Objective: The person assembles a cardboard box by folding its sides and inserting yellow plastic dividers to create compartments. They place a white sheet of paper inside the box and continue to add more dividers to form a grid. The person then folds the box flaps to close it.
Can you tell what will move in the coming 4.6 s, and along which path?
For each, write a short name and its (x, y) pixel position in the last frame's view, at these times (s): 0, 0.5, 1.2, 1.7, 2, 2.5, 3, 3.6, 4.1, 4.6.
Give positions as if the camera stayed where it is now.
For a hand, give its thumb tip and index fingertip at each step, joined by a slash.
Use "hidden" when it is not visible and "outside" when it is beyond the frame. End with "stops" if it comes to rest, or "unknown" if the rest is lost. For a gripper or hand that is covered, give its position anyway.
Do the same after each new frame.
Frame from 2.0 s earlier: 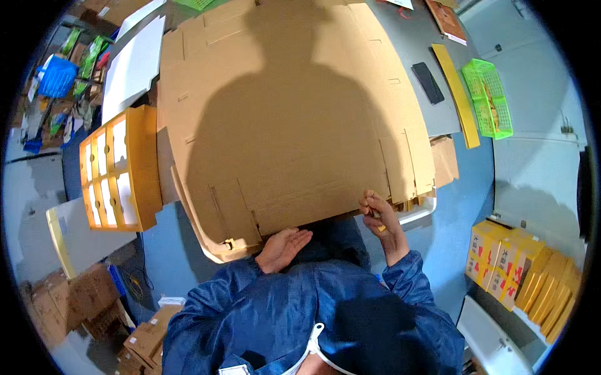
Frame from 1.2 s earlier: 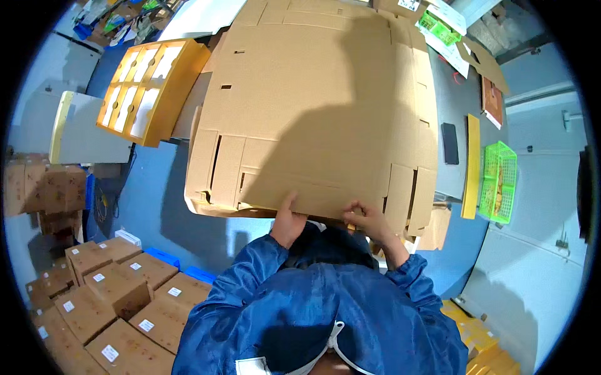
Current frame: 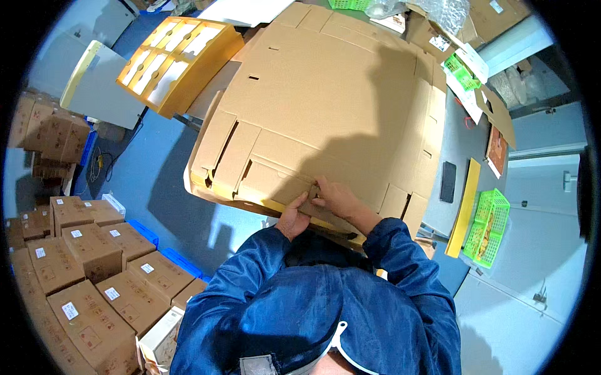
yellow and brown folding cardboard box: (331, 112) (331, 110) (342, 107) (341, 110) (343, 108) (344, 114) (351, 116) (336, 110) (333, 117) (342, 116)
small yellow cardboard scraps: hidden hidden hidden hidden (310, 189) (503, 248) hidden hidden hidden hidden
left hand: (305, 193)/(313, 187) (304, 196)/(310, 191) (298, 195)/(302, 188) (293, 194)/(299, 188) (288, 192)/(297, 187) (272, 203)/(278, 207) (253, 186)/(260, 191) (234, 113)/(219, 104) (217, 103)/(216, 98) (242, 94)/(241, 95)
right hand: (315, 201)/(317, 183) (314, 199)/(316, 191) (309, 186)/(314, 185) (305, 184)/(309, 179) (314, 185)/(319, 185) (511, 245)/(512, 246) (491, 222)/(493, 216) (410, 189)/(418, 189) (416, 184)/(424, 187) (408, 166)/(413, 165)

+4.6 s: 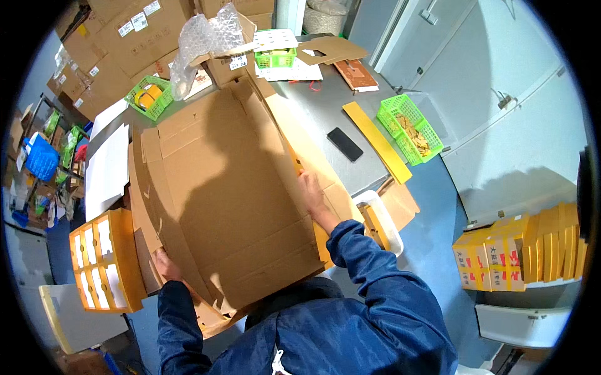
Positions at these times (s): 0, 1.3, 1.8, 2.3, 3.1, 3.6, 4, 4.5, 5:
yellow and brown folding cardboard box: (233, 192) (227, 199) (221, 202) (220, 192) (220, 190) (218, 192) (219, 193) (227, 205) (222, 210)
left hand: (163, 250)/(163, 251) (191, 292)/(203, 277) (206, 279)/(204, 276) (223, 265)/(220, 260) (249, 260)/(243, 259) (247, 261)/(244, 249) (254, 251)/(252, 243) (270, 271)/(274, 270) (238, 300)/(227, 284)
right hand: (301, 177)/(303, 171) (338, 230)/(314, 230) (323, 244)/(309, 241) (282, 230)/(280, 228) (269, 242)/(271, 238) (275, 250)/(273, 246) (280, 274)/(263, 264) (295, 277)/(289, 271) (274, 248)/(277, 248)

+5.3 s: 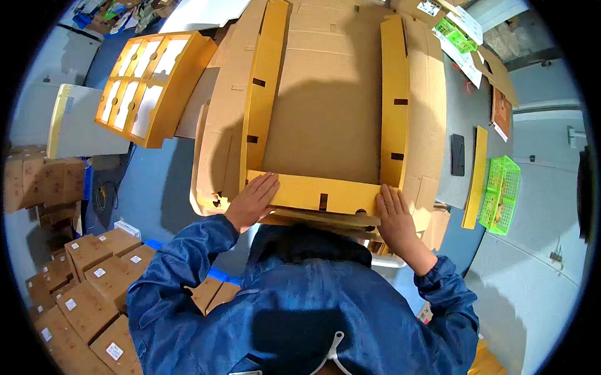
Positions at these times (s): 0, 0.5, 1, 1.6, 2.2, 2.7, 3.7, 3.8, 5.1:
yellow and brown folding cardboard box: (329, 112) (327, 115) (326, 113) (327, 116) (325, 111) (338, 119) (365, 130) (363, 132) (369, 110)
left hand: (269, 210)/(277, 183) (266, 198)/(266, 195) (258, 200)/(263, 190) (263, 199)/(268, 192) (252, 199)/(255, 197) (313, 236)/(321, 221) (270, 153)/(269, 150) (271, 157)/(271, 153) (329, 174)/(324, 165)
right hand: (385, 213)/(382, 195) (374, 207)/(372, 202) (373, 203)/(368, 198) (368, 207)/(368, 200) (373, 208)/(370, 205) (428, 164)/(428, 151) (371, 229)/(371, 228) (374, 223)/(374, 222) (355, 192)/(358, 185)

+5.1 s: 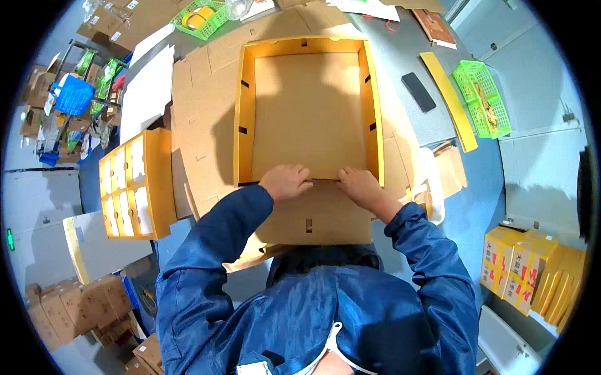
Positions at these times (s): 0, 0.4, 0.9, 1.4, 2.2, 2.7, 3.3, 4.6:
yellow and brown folding cardboard box: (308, 111) (309, 113) (298, 140) (299, 114) (301, 119) (298, 139) (297, 140) (320, 144)
left hand: (308, 185)/(301, 179) (310, 183)/(314, 176) (273, 186)/(273, 183) (266, 206)/(267, 183) (266, 200)/(266, 198) (271, 231)/(271, 222) (274, 212)/(272, 199) (167, 115)/(173, 116)
right hand: (341, 186)/(340, 177) (331, 240)/(322, 227) (341, 191)/(343, 186) (374, 177)/(366, 162) (371, 178)/(372, 177) (359, 206)/(353, 187) (372, 160)/(379, 143) (395, 179)/(407, 166)

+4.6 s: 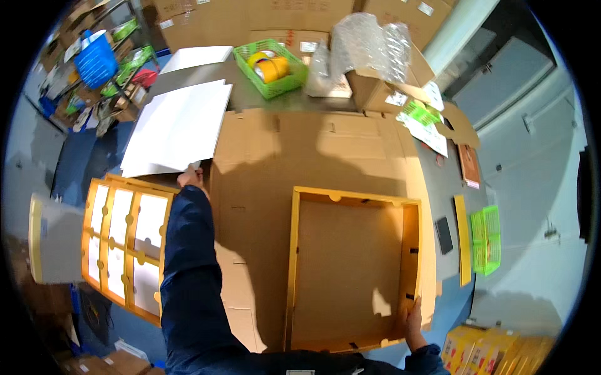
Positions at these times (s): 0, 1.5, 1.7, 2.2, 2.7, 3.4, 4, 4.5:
yellow and brown folding cardboard box: (352, 267) (389, 367) stops
white paper sheet: (178, 127) (486, 319) (484, 327) (521, 321) (505, 308) (476, 276) (438, 285) (408, 272)
left hand: (189, 162)/(195, 167) (300, 339)/(293, 316) (333, 323)/(300, 287) (355, 307)/(360, 272) (375, 335)/(382, 277) (324, 271)/(304, 233) (301, 271)/(302, 258) (298, 271)/(297, 266)
right hand: (406, 307)/(416, 296) (486, 282)/(490, 262) (496, 309)/(490, 278) (502, 333)/(497, 324) (484, 314)/(482, 287) (443, 295)/(443, 274) (427, 290)/(428, 274) (421, 262)/(415, 245)

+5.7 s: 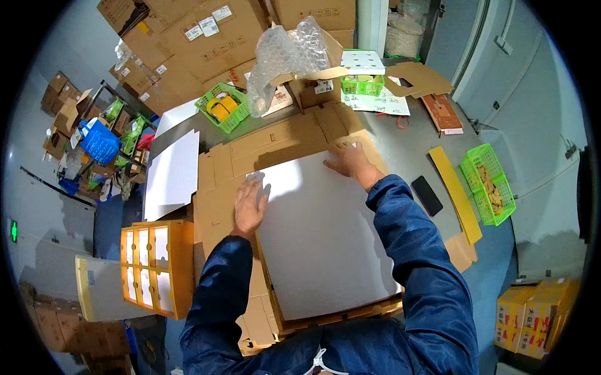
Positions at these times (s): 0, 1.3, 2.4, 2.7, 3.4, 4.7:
yellow and brown folding cardboard box: (324, 248) (324, 248) (330, 252) (320, 234) (319, 249) (347, 268)
white paper sheet: (321, 234) (328, 244) (330, 253) (320, 234) (319, 251) (346, 267)
long yellow divider strip: (456, 192) (456, 192) (456, 192) (456, 192) (456, 192) (399, 229)
left hand: (265, 192)/(260, 183) (279, 201)/(272, 191) (265, 249)/(248, 233) (267, 255)/(254, 241) (319, 318)/(323, 304) (437, 260)/(433, 251)
right hand: (328, 163)/(334, 147) (338, 190)/(342, 173) (389, 257)/(397, 240) (409, 278)/(418, 265) (452, 237)/(461, 226) (442, 262)/(441, 243)

